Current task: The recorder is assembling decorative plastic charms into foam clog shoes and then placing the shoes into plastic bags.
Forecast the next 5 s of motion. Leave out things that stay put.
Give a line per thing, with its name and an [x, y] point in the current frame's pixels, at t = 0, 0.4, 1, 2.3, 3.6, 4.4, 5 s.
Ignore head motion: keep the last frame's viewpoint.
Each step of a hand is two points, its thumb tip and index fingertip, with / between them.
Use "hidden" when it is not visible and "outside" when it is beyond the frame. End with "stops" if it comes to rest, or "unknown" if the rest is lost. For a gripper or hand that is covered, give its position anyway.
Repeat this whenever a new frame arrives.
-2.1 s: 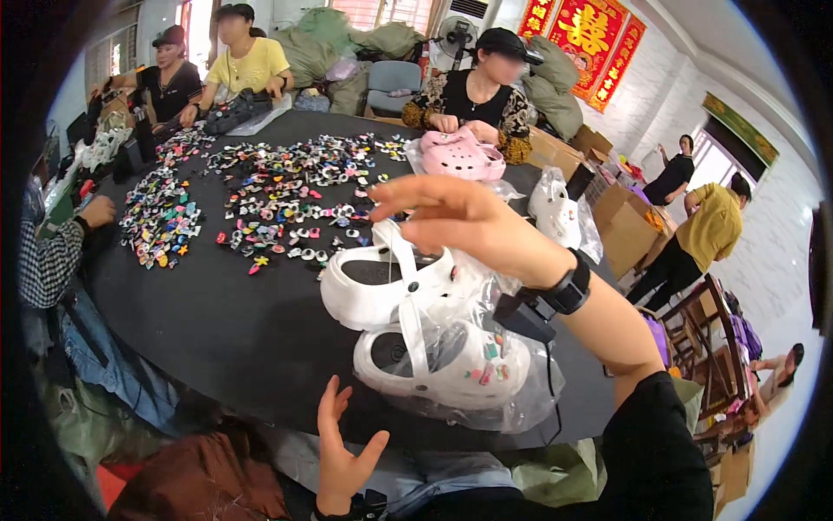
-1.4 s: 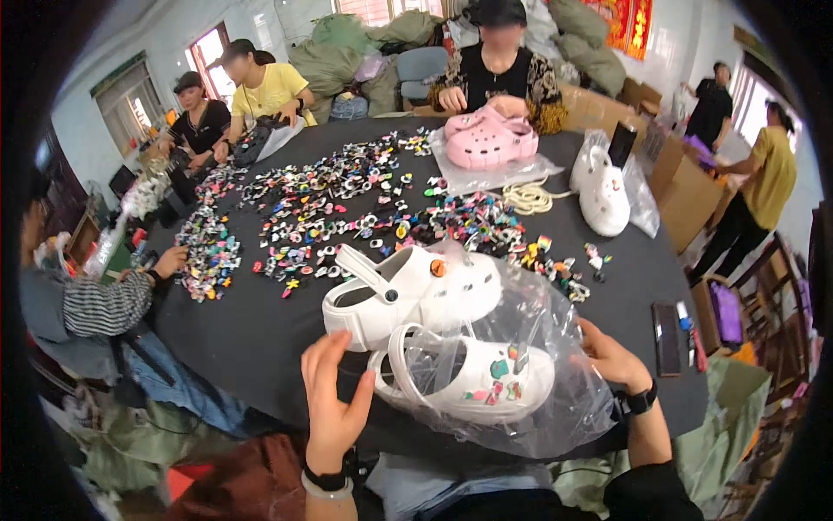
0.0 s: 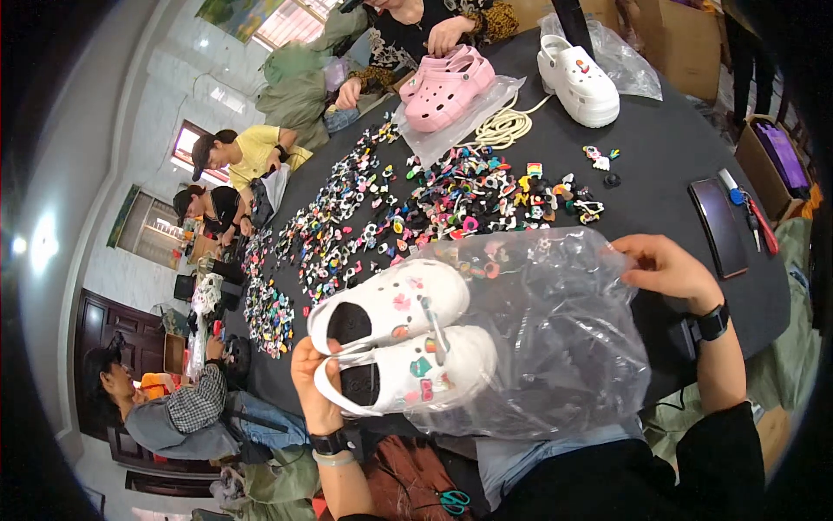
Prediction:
white clog with pink flower charm: [391, 303] [360, 325] [397, 301] stops
white clog with rainbow and teal charms: [407, 371] [387, 391] [414, 369] stops
clear plastic bag: [527, 332] [611, 286] [614, 303] [585, 270] [542, 319] [556, 311] [551, 339]
left hand: [335, 360]/[322, 341] [307, 390]/[301, 365] [312, 373]/[292, 352] [420, 395]/[423, 385] [343, 409]/[358, 393] [354, 404]/[371, 394] [344, 409]/[364, 401]
right hand: [626, 280]/[607, 253] [703, 226]/[709, 191] [676, 239]/[688, 199] [730, 211]/[711, 196] [603, 321]/[577, 294] [689, 262]/[698, 232] [650, 325]/[647, 288]

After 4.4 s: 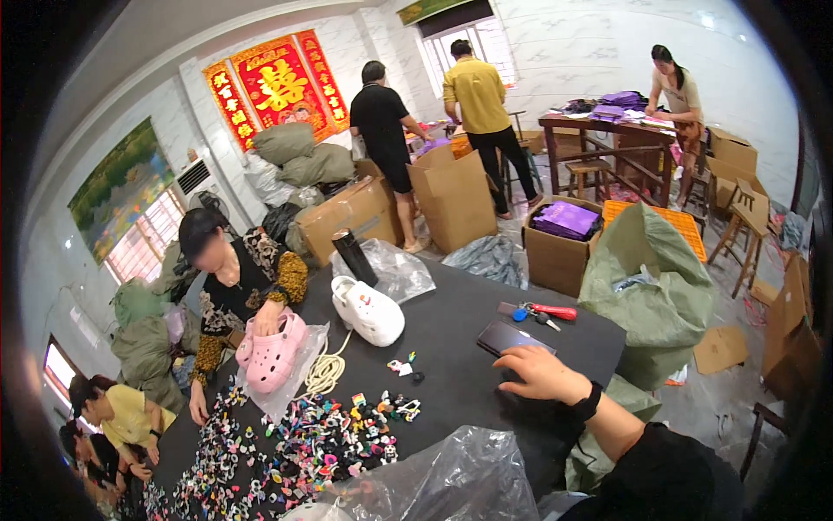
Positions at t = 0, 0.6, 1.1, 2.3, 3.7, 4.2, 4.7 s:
clear plastic bag: [436, 482] [434, 501] [428, 511] [433, 484] [390, 452] [392, 438] [388, 449]
right hand: [506, 388]/[500, 365] [499, 447]/[482, 428] [455, 462]/[456, 458] [468, 448]/[466, 450] [439, 389]/[429, 418] [438, 433]/[432, 437] [442, 434]/[437, 445]

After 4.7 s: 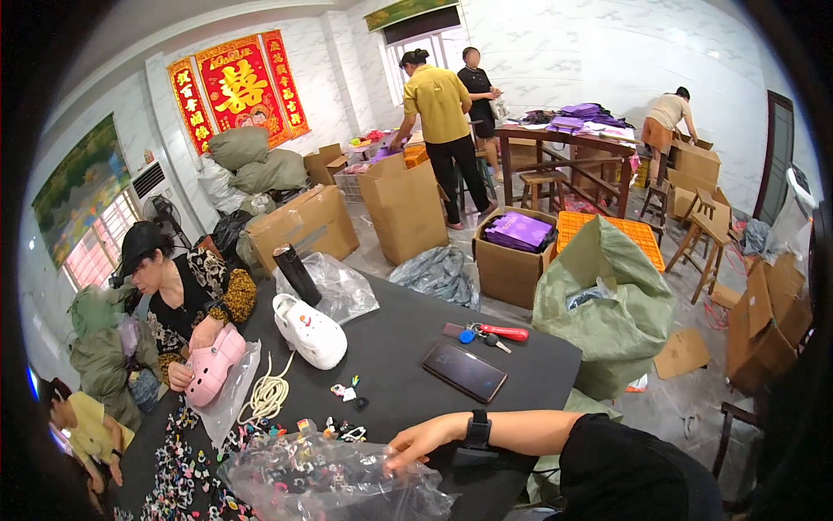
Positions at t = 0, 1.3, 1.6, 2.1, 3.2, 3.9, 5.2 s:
clear plastic bag: [336, 479] [354, 465] [367, 463] [370, 457] [359, 471] [366, 466] [379, 442]
right hand: [389, 465]/[386, 473] [372, 451]/[350, 450] [378, 402]/[368, 400] [381, 389]/[380, 396] [415, 424]/[365, 408] [407, 441]/[368, 414] [409, 357]/[394, 355]

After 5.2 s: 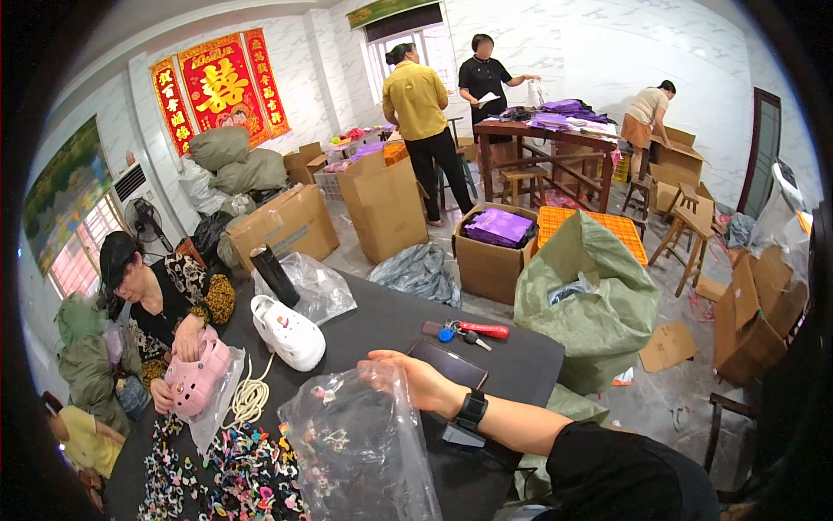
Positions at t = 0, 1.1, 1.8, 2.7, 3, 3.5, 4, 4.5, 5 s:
clear plastic bag: [358, 447] [372, 498] [368, 503] outside outside outside outside outside outside
right hand: [385, 358]/[370, 357] [386, 367]/[378, 341] [491, 478]/[438, 485] [528, 445]/[526, 457] [488, 439]/[481, 451] [420, 434]/[404, 409] [409, 425]/[391, 408] outside/[421, 517] [461, 476]/[437, 450]

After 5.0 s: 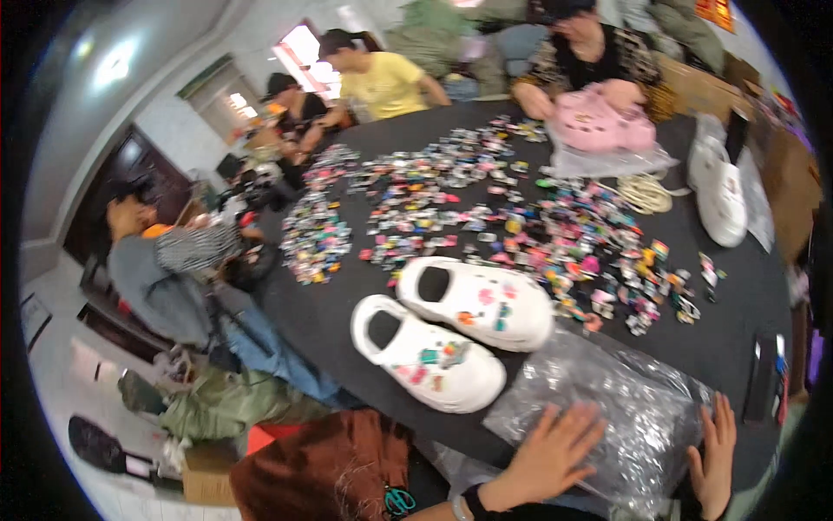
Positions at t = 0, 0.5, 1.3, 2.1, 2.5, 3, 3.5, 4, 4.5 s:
clear plastic bag: [605, 410] [594, 410] [647, 433] [604, 372] [617, 377] [620, 371] [620, 370] [631, 418] hidden
left hand: [592, 468]/[601, 420] [598, 498]/[625, 470] [546, 495]/[570, 478] [499, 440]/[507, 421] [509, 470]/[537, 433] [552, 464]/[574, 408] [554, 465]/[573, 408] [555, 473]/[579, 425] [558, 472]/[581, 424]
right hand: [691, 450]/[706, 412] [694, 449]/[699, 415] outside/[669, 488] [581, 465]/[584, 428] [575, 462]/[579, 428] [580, 465]/[584, 428] [623, 436]/[633, 400] [614, 490]/[623, 456] [585, 454]/[596, 417]

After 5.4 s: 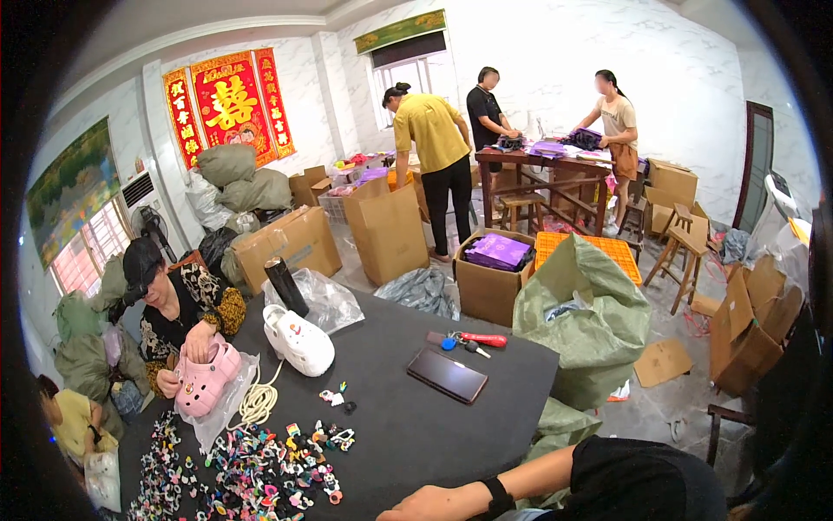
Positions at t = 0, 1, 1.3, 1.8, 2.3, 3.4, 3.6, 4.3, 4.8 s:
clear plastic bag: hidden [417, 509] [422, 512] [419, 520] outside [407, 510] outside outside outside
right hand: outside [611, 515]/[568, 519] [744, 479]/outside [742, 485]/outside [714, 483]/outside outside outside [436, 520]/[404, 493] outside/[412, 497]

